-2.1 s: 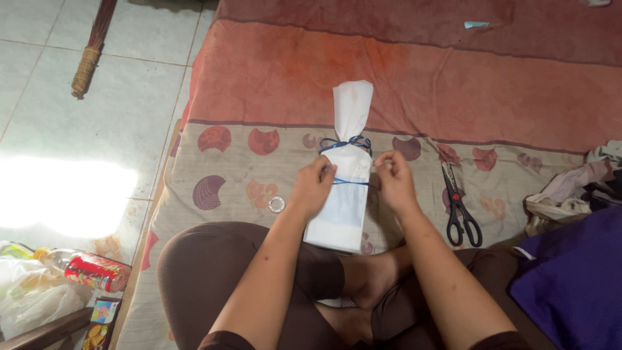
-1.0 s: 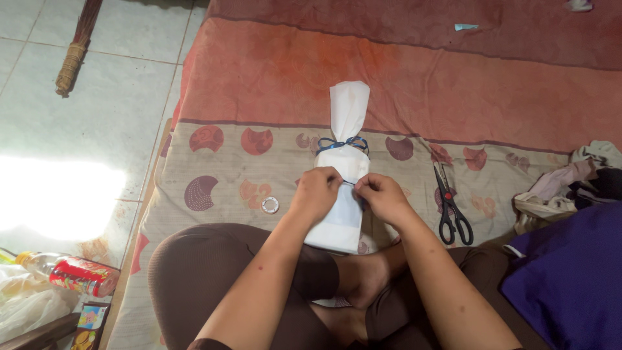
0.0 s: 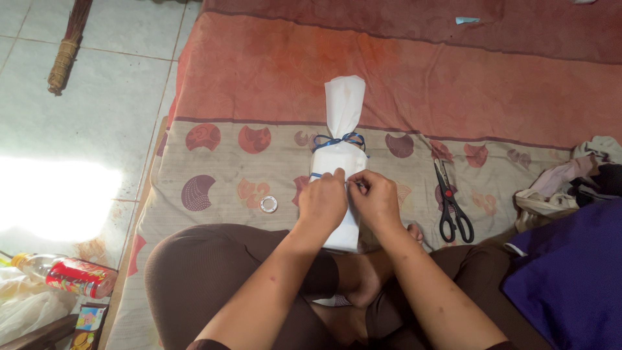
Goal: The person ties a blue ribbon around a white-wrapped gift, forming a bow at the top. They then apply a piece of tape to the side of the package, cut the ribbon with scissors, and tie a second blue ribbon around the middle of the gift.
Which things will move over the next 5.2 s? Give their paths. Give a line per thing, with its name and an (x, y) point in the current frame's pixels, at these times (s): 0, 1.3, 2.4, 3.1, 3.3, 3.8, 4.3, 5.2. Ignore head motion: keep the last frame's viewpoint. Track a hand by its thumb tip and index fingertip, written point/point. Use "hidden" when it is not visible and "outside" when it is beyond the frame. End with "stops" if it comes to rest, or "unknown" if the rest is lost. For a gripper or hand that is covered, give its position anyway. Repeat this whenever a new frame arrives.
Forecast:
left hand: (343, 185)/(338, 186) (341, 168)/(338, 174) (347, 181)/(348, 177) (344, 172)/(345, 172) (347, 175)/(347, 176) (355, 184)/(354, 186) (348, 182)/(350, 185) (347, 186)/(320, 145)
right hand: (351, 184)/(352, 180) (354, 181)/(358, 176) (349, 182)/(349, 183) (362, 179)/(371, 168) (368, 182)/(366, 177) (360, 159)/(370, 133) (354, 187)/(355, 182) (353, 183)/(353, 183)

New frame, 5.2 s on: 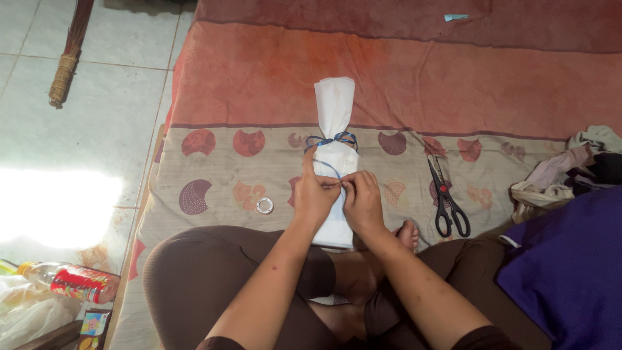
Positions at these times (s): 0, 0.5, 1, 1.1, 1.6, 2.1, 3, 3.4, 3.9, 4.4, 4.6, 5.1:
white-wrapped gift with a blue bow: (333, 170) (333, 170) (332, 171) (333, 171) (334, 170) (334, 169) (331, 170) (330, 169) (328, 159) (333, 156) stops
thin blue ribbon: (338, 177) (337, 176) (335, 178) (336, 179) (336, 176) (337, 180) (334, 176) (330, 172) (330, 172) (334, 162) (328, 157) (336, 163)
left hand: (340, 185)/(313, 147) (338, 180)/(322, 164) (333, 180)/(331, 174) (334, 181)/(333, 178) (337, 183)/(336, 181) (328, 184)/(324, 187) (308, 173)/(297, 159) (292, 164)/(300, 174) (299, 167)/(301, 167) (328, 147)/(321, 147) (308, 122)/(304, 126) (318, 179)/(315, 162)
right hand: (347, 182)/(346, 182) (344, 182)/(345, 182) (340, 182)/(338, 182) (341, 182)/(338, 181) (340, 180)/(338, 178) (347, 181)/(346, 177) (355, 181)/(359, 174) (356, 180)/(350, 185) (345, 200)/(359, 170) (342, 187)/(354, 169) (340, 190)/(353, 170) (376, 158)/(371, 168)

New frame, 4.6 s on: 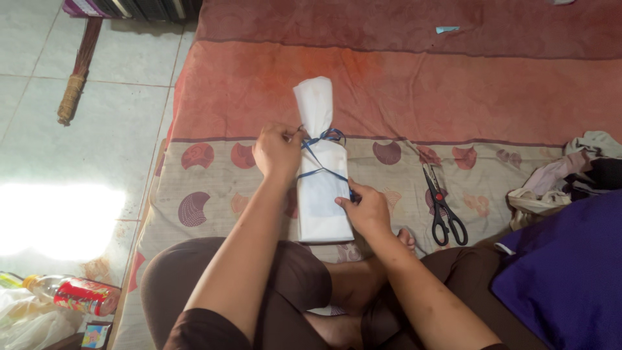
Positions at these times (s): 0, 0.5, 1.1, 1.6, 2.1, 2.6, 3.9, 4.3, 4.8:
thin blue ribbon: (322, 169) (331, 175) (353, 180) (351, 177) (349, 166) (336, 184) (328, 183) (328, 178) (341, 178)
left hand: (300, 134)/(297, 139) (313, 191)/(310, 174) (248, 159)/(255, 163) (226, 151)/(234, 145) (286, 161)/(290, 150) (329, 184)/(328, 172) (306, 179)/(307, 179) (296, 179)/(295, 182) (334, 184)/(337, 184)
right hand: (336, 202)/(348, 181) (371, 169)/(367, 178) (464, 159)/(454, 158) (408, 160)/(409, 151) (354, 179)/(349, 173) (332, 194)/(329, 189) (354, 185)/(353, 174) (367, 177)/(364, 175) (345, 188)/(345, 177)

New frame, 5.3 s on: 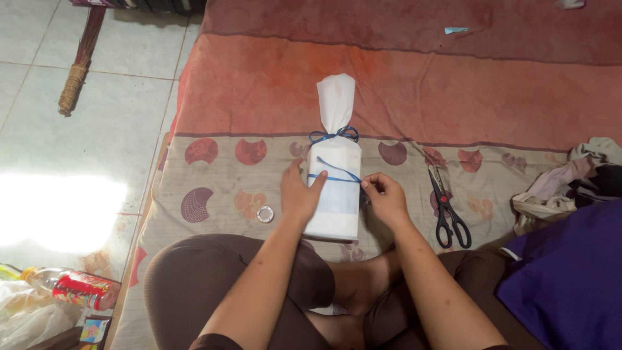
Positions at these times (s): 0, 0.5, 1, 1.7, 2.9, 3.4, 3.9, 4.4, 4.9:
white-wrapped gift with a blue bow: (334, 167) (339, 166) (334, 164) (339, 168) (326, 192) (329, 192) (331, 188) (328, 190) (325, 190)
thin blue ribbon: (348, 179) (355, 176) (360, 175) (348, 175) (335, 196) stops
left hand: (326, 173)/(303, 158) (343, 180)/(338, 170) (360, 158)/(358, 157) (340, 153)/(342, 155) (326, 204)/(333, 186) (322, 205)/(328, 198) (339, 199)/(331, 202) (333, 198)/(331, 196) (332, 189)/(338, 189)
right hand: (362, 182)/(362, 183) (364, 179)/(362, 179) (360, 177)/(359, 175) (357, 180)/(354, 176) (331, 199)/(331, 193) (347, 198)/(339, 193) (347, 195)/(350, 185) (344, 195)/(348, 199) (342, 194)/(344, 197)

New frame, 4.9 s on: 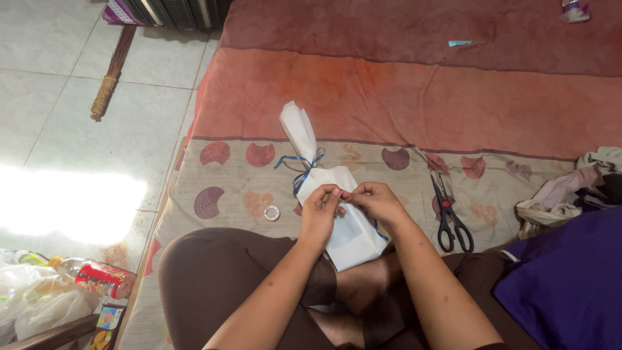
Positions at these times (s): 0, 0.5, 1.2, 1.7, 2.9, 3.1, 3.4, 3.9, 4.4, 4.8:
thin blue ribbon: (344, 198) (343, 196) (326, 206) (332, 204) (334, 197) (334, 196) (338, 195) stops
left hand: (337, 190)/(343, 190) (340, 194)/(348, 187) (298, 191)/(295, 177) (329, 209)/(326, 208) (327, 197)/(332, 198) (325, 198)/(330, 197) (330, 200)/(335, 198) (333, 199)/(333, 191) (337, 200)/(328, 196) (338, 201)/(330, 198)
right hand: (348, 196)/(350, 198) (364, 190)/(355, 192) (340, 194)/(337, 198) (340, 195)/(335, 195) (340, 200)/(336, 196) (341, 198)/(338, 194) (345, 197)/(341, 191) (345, 200)/(346, 188) (344, 203)/(343, 199) (345, 199)/(347, 188)

